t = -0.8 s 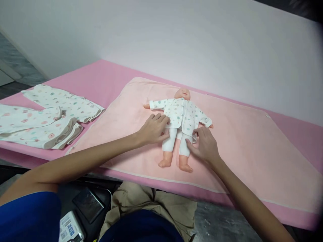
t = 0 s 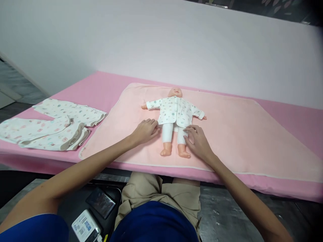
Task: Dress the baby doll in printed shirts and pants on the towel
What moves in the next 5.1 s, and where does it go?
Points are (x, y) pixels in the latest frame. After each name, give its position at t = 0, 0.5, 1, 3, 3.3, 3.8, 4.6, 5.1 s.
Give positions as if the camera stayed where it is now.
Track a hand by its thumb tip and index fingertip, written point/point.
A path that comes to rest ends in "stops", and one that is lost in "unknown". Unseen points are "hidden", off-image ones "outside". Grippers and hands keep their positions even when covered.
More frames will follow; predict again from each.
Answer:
white printed baby pants: (73, 112) (69, 110) (186, 165) (195, 79) (193, 87) (191, 103) (201, 93) (193, 106)
left hand: (159, 129)/(156, 129) (108, 117)/(94, 118) (178, 197)/(176, 193) (195, 37)/(181, 55) (196, 53)/(183, 55) (194, 31)/(184, 66) (209, 53)/(196, 72) (201, 82)/(192, 87)
right hand: (186, 136)/(185, 131) (183, 174)/(179, 165) (186, 145)/(175, 142) (219, 72)/(213, 71) (222, 77)/(222, 82) (215, 85)/(216, 90) (220, 70)/(210, 82) (205, 72)/(198, 78)

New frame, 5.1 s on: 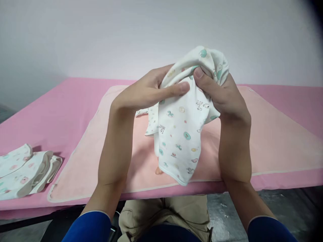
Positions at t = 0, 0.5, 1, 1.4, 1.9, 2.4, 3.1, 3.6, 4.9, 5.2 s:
white printed baby pants: (186, 111) (180, 103) (186, 104) (182, 92) (191, 100) (176, 158) (172, 163) (174, 155) (175, 153) (176, 153)
left hand: (192, 82)/(180, 89) (192, 59)/(175, 74) (182, 75)/(176, 80) (179, 69)/(177, 74) (183, 99)/(176, 103) (173, 164)/(169, 157) (159, 161)/(160, 162) (173, 158)/(168, 145) (179, 144)/(180, 144) (184, 157)/(177, 154)
right hand: (198, 67)/(188, 77) (186, 110)/(180, 105) (192, 111)/(177, 102) (191, 100)/(175, 90) (205, 102)/(189, 105) (181, 159)/(177, 149) (171, 158)/(168, 158) (181, 155)/(178, 147) (185, 162)/(176, 150) (183, 146)/(185, 139)

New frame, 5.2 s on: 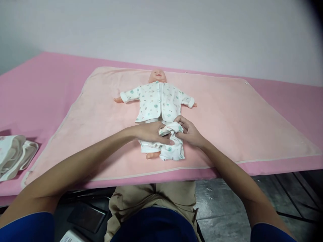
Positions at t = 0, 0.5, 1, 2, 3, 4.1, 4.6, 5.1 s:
white printed baby pants: (167, 142) (166, 140) (164, 139) (161, 137) (162, 137) (165, 141) (165, 139) (171, 152)
left hand: (174, 146)/(167, 143) (174, 144)/(177, 137) (168, 139)/(170, 137) (158, 135)/(167, 132) (164, 137)/(168, 137) (158, 143)/(164, 140) (159, 144)/(170, 138) (168, 146)/(167, 146)
right hand: (173, 134)/(176, 128) (172, 142)/(173, 130) (173, 145)/(169, 140) (172, 144)/(169, 142) (174, 126)/(165, 128) (174, 138)/(165, 135) (180, 138)/(168, 136) (176, 157)/(176, 152)

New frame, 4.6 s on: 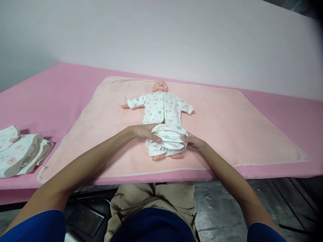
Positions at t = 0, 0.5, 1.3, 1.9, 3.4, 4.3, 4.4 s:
white printed baby shirt: (163, 108) (163, 108) (163, 108) (163, 108) (161, 101) stops
white printed baby pants: (167, 140) (172, 153) (173, 149) (168, 145) (168, 143) (165, 135) (164, 135)
left hand: (162, 144)/(171, 140) (170, 147)/(168, 147) (171, 147)/(170, 137) (164, 130)/(157, 122) (169, 134)/(166, 134) (156, 115)/(151, 124) (154, 119)/(149, 121)
right hand: (180, 139)/(169, 138) (176, 157)/(176, 153) (177, 154)/(176, 143) (182, 126)/(181, 125) (169, 133)/(171, 134) (177, 118)/(178, 125) (176, 122)/(180, 126)

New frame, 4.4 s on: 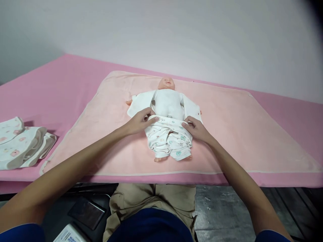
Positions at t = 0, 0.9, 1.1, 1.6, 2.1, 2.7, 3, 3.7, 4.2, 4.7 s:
white printed baby pants: (169, 135) (166, 128) (166, 127) (168, 123) (167, 126) (169, 126) (168, 122) (167, 126) stops
left hand: (159, 118)/(154, 120) (159, 98)/(152, 104) (158, 97)/(158, 108) (162, 90)/(156, 97) (162, 94)/(158, 100) (156, 114)/(151, 111) (152, 154)/(147, 148) (143, 158)/(140, 162) (151, 178)/(145, 178) (171, 160)/(170, 160)
right hand: (182, 123)/(186, 127) (178, 104)/(180, 108) (179, 100)/(174, 108) (178, 93)/(180, 102) unknown

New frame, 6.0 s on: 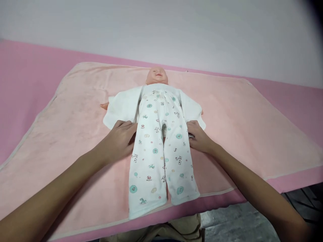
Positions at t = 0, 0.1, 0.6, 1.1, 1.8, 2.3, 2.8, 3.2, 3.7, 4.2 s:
white printed baby shirt: (159, 91) (159, 91) (159, 91) (160, 97) (162, 109) (161, 112) stops
white printed baby pants: (162, 141) (163, 141) (164, 143) (164, 169) stops
left hand: (135, 139)/(135, 140) (137, 138)/(138, 138) (142, 136)/(142, 134) unknown
right hand: (187, 137)/(191, 138) (187, 136)/(192, 138) (187, 131)/(191, 136) (196, 126)/(206, 126) (185, 137)/(190, 134) (191, 139)/(200, 142) (161, 113)/(173, 113) (164, 111)/(168, 112) (168, 114)/(168, 110) (165, 112)/(164, 110)

